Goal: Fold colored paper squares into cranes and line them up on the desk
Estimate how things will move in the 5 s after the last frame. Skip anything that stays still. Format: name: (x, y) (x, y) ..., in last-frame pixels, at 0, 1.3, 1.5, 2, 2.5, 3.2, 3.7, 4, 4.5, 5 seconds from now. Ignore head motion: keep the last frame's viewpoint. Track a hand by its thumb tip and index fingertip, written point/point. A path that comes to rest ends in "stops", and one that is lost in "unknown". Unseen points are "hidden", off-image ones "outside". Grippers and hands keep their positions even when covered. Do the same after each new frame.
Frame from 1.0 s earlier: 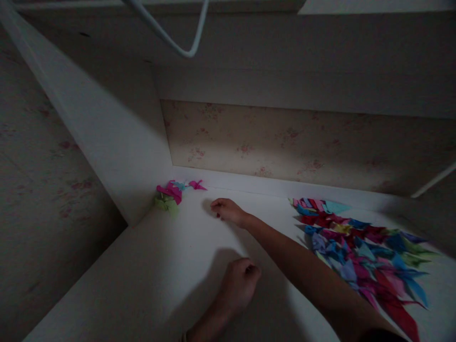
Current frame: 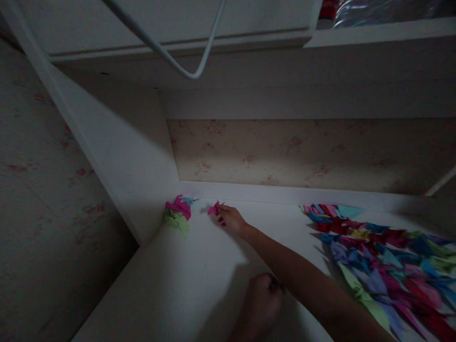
small magenta paper crane: (214, 209) (297, 296) (297, 294) (300, 295) (302, 299) (305, 303) (308, 308) (309, 310) outside outside
left hand: (281, 286)/(288, 294) (312, 311)/(311, 314) (310, 310)/(309, 308) (309, 308)/(308, 310) (308, 308)/(307, 314) (306, 308)/(308, 316) (310, 313)/(310, 317) (310, 314)/(311, 311) (305, 315)/(302, 309) (304, 314)/(302, 311)
right hand: (218, 209)/(214, 207) (314, 300)/(298, 297) (314, 299)/(298, 297) (313, 297)/(301, 299) (313, 298)/(306, 302) (313, 300)/(300, 297) (315, 305)/(306, 311) (316, 307)/(308, 313) outside outside

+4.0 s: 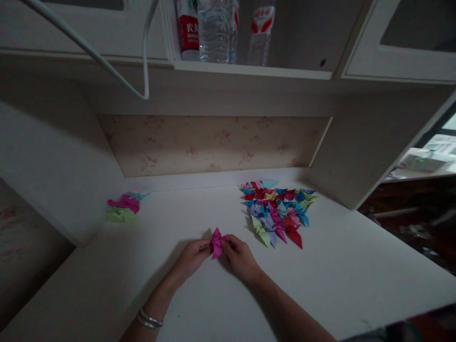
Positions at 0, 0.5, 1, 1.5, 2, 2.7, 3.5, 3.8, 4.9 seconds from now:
small magenta paper crane: (217, 243) (282, 213) (322, 216) (311, 214) stops
left hand: (217, 246)/(222, 246) (217, 248)/(219, 248) (217, 249)/(219, 250) (216, 249)/(220, 249) (216, 249)/(220, 250) (214, 249)/(216, 256) (214, 249)/(217, 255) (207, 243)/(210, 246) unknown
right hand: (222, 241)/(220, 248) (291, 213)/(286, 214) (325, 218)/(323, 217) (315, 207)/(314, 207) (324, 216)/(317, 212) (221, 242)/(219, 249) (217, 247)/(216, 254) (217, 247)/(216, 255) (215, 248)/(215, 257)

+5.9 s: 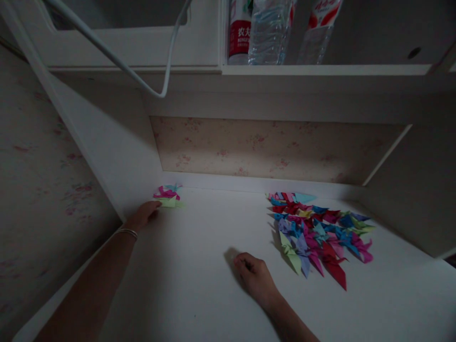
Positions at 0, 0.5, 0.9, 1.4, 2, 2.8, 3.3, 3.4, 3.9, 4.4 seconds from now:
large light green origami bird: (169, 202) (171, 207) (213, 226) (240, 247) (237, 243) (238, 244) stops
left hand: (160, 203)/(159, 203) (156, 209)/(157, 205) (200, 224)/(207, 223) (224, 232)/(233, 235) (238, 245)/(238, 244) (239, 247)/(238, 245) (239, 247)/(239, 244) stops
right hand: (236, 259)/(234, 268) (235, 260)/(234, 268) (248, 251)/(240, 250) (252, 247)/(250, 244) (253, 248)/(249, 248) (253, 248)/(249, 250) stops

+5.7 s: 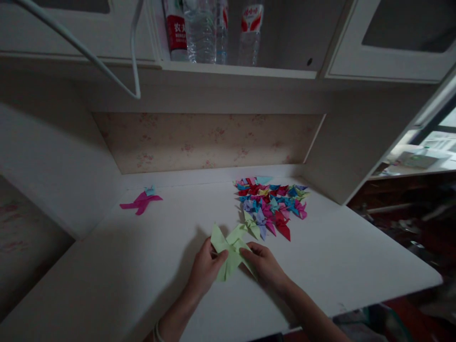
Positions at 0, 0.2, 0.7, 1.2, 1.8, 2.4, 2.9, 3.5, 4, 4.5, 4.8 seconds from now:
large light green origami bird: (232, 250) (252, 263) (268, 265) (268, 266) (273, 266) stops
small light blue paper crane: (150, 191) (150, 191) (150, 191) (150, 191) (150, 191) (150, 191) (152, 188) (190, 217) (206, 232) (204, 237) (203, 235)
left hand: (228, 250)/(224, 243) (250, 265)/(246, 256) (254, 267)/(253, 257) (204, 241)/(206, 242) (188, 235)/(191, 234) unknown
right hand: (242, 249)/(241, 256) (266, 261)/(269, 274) (284, 262)/(291, 273) (254, 250)/(256, 258) (182, 252)/(185, 269) (178, 259)/(183, 277) (179, 258)/(183, 274) (203, 232)/(201, 233) stops

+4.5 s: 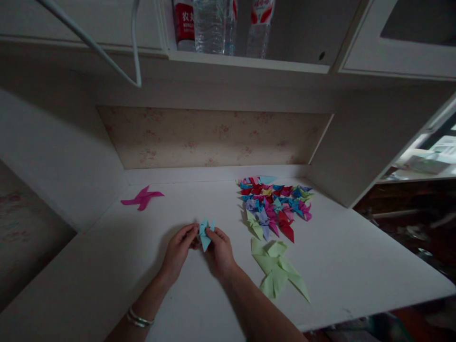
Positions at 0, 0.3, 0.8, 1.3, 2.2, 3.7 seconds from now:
small light blue paper crane: (205, 235) (205, 233) (203, 232) (203, 233) (202, 232) (305, 226)
right hand: (207, 229)/(203, 231) (207, 229)/(204, 231) (205, 230)/(204, 231) (205, 230)/(204, 232) (206, 230)/(204, 231) (311, 222)/(308, 222)

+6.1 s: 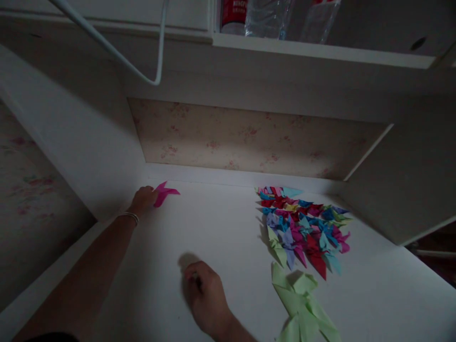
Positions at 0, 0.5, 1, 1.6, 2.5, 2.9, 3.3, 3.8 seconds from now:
large magenta origami bird: hidden hidden (177, 206) (220, 260) (212, 266) (211, 260) stops
right hand: (194, 283)/(185, 278) (196, 281)/(186, 275) (198, 270)/(200, 254) (222, 245)/(212, 243) (220, 249)/(215, 246) stops

